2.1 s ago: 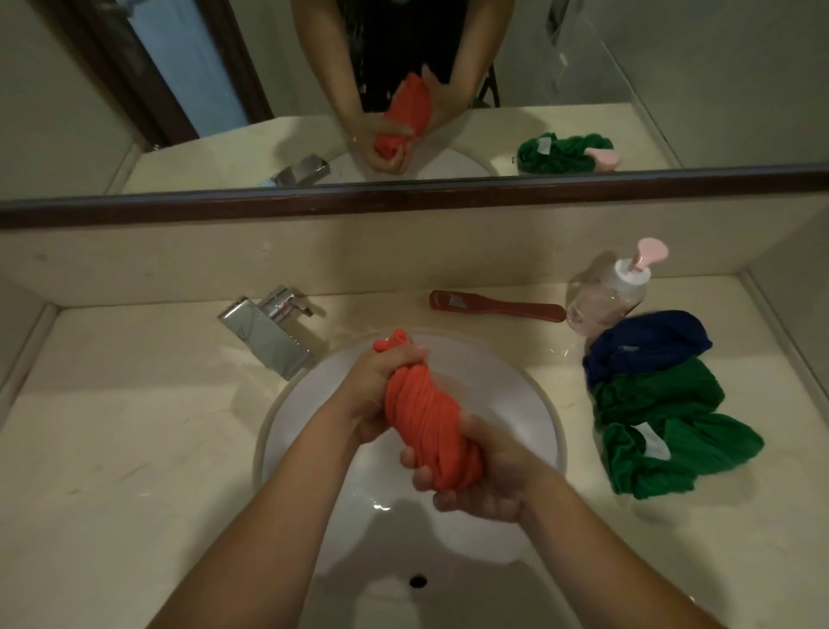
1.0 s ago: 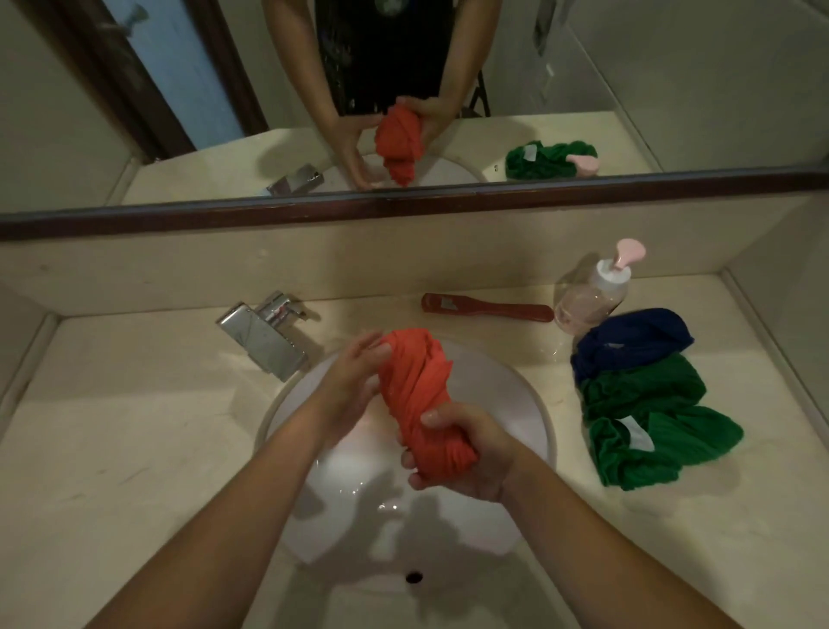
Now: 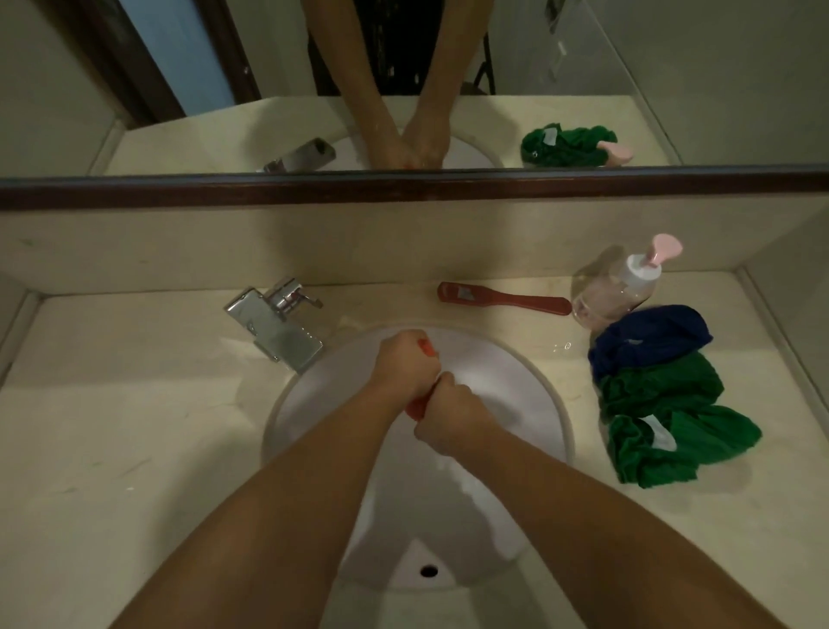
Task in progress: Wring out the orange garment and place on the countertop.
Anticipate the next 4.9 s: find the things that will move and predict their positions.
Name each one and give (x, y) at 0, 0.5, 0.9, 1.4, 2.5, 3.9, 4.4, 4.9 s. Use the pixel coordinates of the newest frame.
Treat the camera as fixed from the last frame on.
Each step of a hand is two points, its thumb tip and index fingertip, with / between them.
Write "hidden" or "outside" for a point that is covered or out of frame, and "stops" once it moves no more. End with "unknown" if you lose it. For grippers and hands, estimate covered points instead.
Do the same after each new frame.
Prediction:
orange garment: (418, 402) (423, 390) (436, 396) (421, 385) (431, 403) (426, 425) (413, 364) (421, 369)
left hand: (429, 353)/(431, 358) (432, 315)/(426, 337) (444, 343)/(441, 340) (419, 343)/(411, 346) (457, 324)/(429, 330) (435, 371)/(422, 350) (425, 316)/(401, 305) (420, 334)/(422, 329)
right hand: (421, 421)/(437, 393) (414, 446)/(433, 402) (429, 449)/(419, 426) (429, 410)/(438, 368) (415, 440)/(397, 424) (415, 407)/(397, 444) (400, 409)/(432, 314) (412, 370)/(416, 325)

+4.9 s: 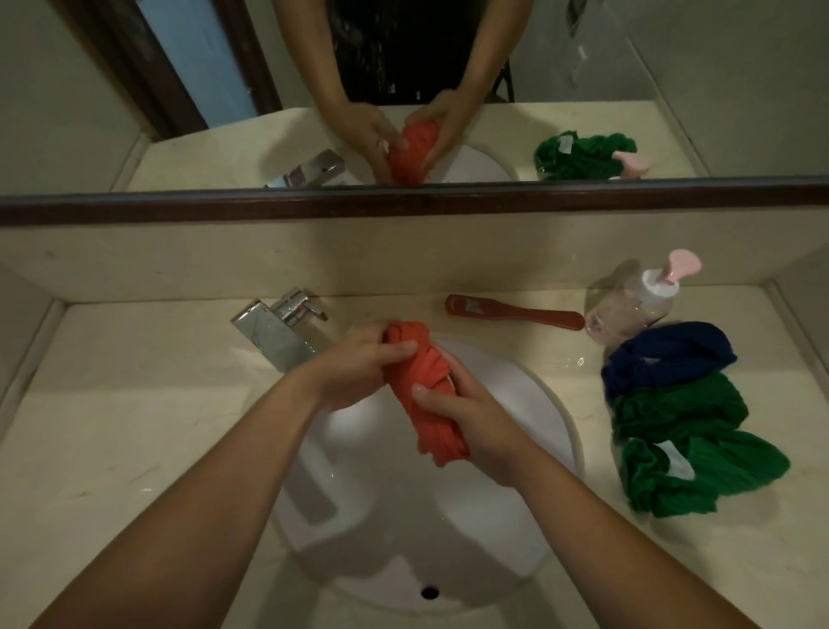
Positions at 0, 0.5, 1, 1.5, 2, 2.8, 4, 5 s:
orange garment: (422, 386) (438, 411) (426, 407) (414, 393) (442, 421) (445, 445) (418, 387) (474, 433)
left hand: (423, 350)/(425, 344) (450, 357)/(446, 337) (449, 338)/(445, 300) (414, 339)/(402, 326) (471, 338)/(426, 347) (458, 389)/(458, 356) (427, 344)/(420, 351) (479, 371)/(453, 373)
right hand: (413, 388)/(418, 341) (431, 393)/(403, 400) (410, 464)/(423, 402) (421, 414)/(433, 359) (417, 451)/(452, 367) (444, 419)/(394, 435) (420, 407)/(444, 352) (518, 402)/(543, 416)

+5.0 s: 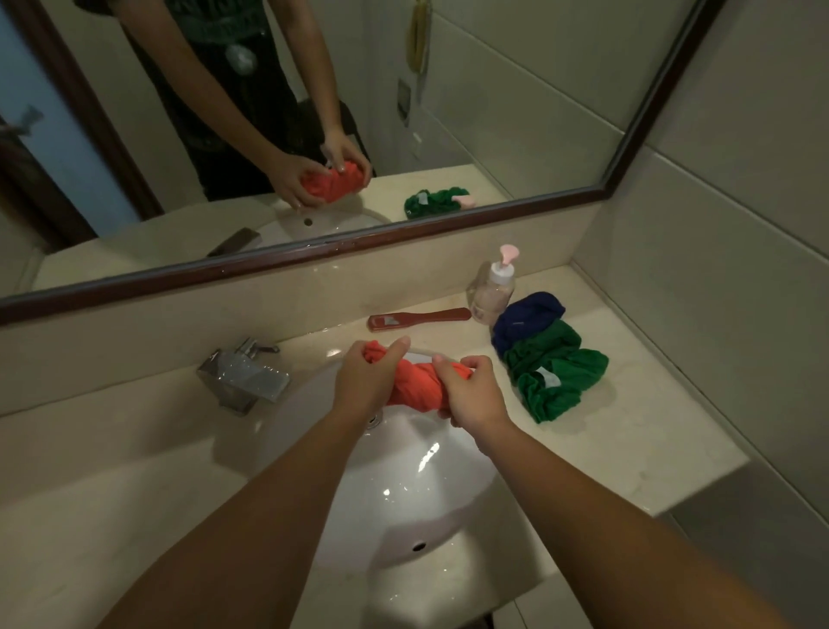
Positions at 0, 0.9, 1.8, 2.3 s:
orange garment: (416, 384) (568, 329) (534, 321) (541, 315)
left hand: (407, 337)/(391, 350) (552, 300)/(530, 312) (522, 293)/(502, 311) (536, 299)/(504, 308)
right hand: (437, 350)/(457, 362) (586, 295)/(584, 297) (541, 292)/(554, 304) (559, 298)/(573, 304)

